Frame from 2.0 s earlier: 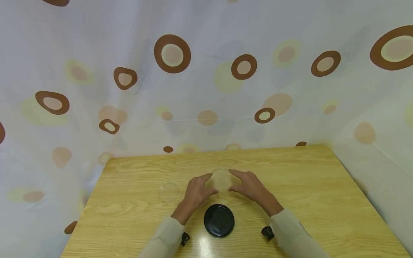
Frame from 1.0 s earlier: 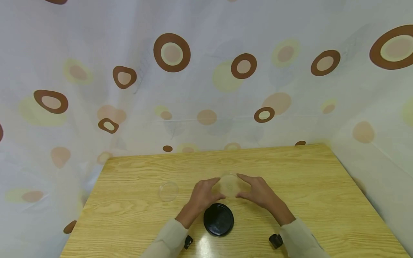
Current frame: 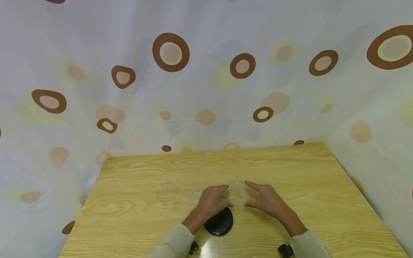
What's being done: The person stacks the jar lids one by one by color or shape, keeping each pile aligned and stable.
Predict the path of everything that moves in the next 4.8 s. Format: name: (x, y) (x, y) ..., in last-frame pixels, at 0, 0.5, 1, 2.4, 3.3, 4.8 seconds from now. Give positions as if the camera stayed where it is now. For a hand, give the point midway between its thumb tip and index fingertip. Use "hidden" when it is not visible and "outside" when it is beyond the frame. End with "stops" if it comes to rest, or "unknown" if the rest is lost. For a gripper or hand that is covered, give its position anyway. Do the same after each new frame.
large clear lid: (237, 193) (241, 197) (244, 202) (250, 210) stops
left hand: (235, 192) (239, 195) (241, 199) (245, 213) (248, 207) (233, 197)
right hand: (248, 190) (252, 193) (254, 198) (259, 208) (259, 206) (242, 190)

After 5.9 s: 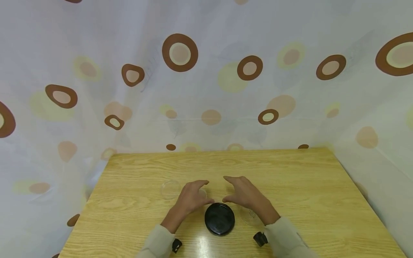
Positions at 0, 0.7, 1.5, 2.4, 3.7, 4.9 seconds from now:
left hand: (216, 189) (198, 183) (185, 183) (176, 183) (172, 186) (172, 187)
right hand: (227, 186) (213, 183) (199, 181) (186, 183) (184, 184) (182, 189)

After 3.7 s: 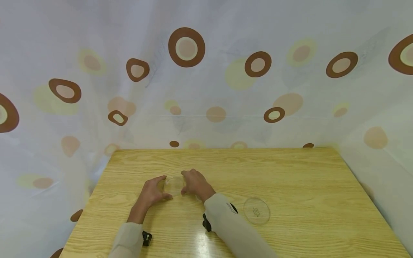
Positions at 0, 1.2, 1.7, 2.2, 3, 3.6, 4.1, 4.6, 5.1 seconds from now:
medium clear lid: (174, 186) (173, 186) (173, 186) (175, 183) (183, 183) (193, 186) (199, 187) (203, 189) (210, 189)
right hand: (188, 182) (186, 187) (185, 185) (187, 182) (194, 180) (203, 181) (208, 183) (214, 184) (220, 185)

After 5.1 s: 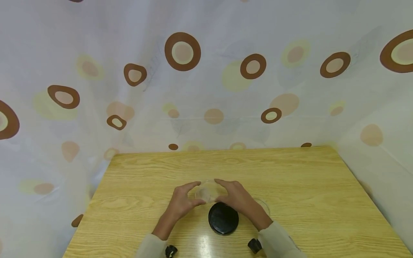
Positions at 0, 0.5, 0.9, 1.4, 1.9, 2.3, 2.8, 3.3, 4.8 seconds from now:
medium clear lid: (208, 191) (215, 191) (221, 191) (229, 191) (238, 195) (242, 197) (248, 199) (254, 203) (257, 209)
left hand: (208, 189) (215, 189) (220, 189) (227, 189) (236, 191) (240, 194) (245, 195) (251, 199) (254, 208)
right hand: (219, 187) (226, 188) (231, 188) (238, 189) (248, 191) (252, 193) (257, 196) (263, 200) (265, 209)

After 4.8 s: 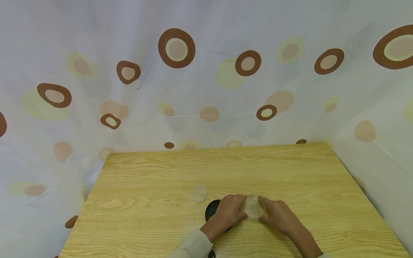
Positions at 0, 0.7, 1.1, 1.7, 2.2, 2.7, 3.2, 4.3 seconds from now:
left hand: (251, 205) (247, 200) (239, 194) (227, 191) (216, 185) (209, 187) (204, 189) (201, 191)
right hand: (262, 206) (258, 199) (251, 192) (240, 186) (230, 183) (221, 182) (213, 187) (210, 193)

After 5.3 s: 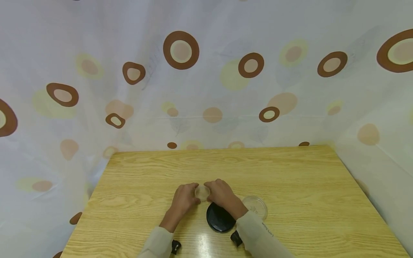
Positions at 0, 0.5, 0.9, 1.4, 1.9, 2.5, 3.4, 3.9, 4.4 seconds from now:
small clear lid: (203, 193) (206, 190) (210, 188) (216, 187) (225, 189) (233, 192) (246, 201) (251, 205) (254, 207)
right hand: (212, 190) (214, 186) (217, 186) (224, 185) (232, 187) (240, 189) (252, 198) (258, 202) (261, 206)

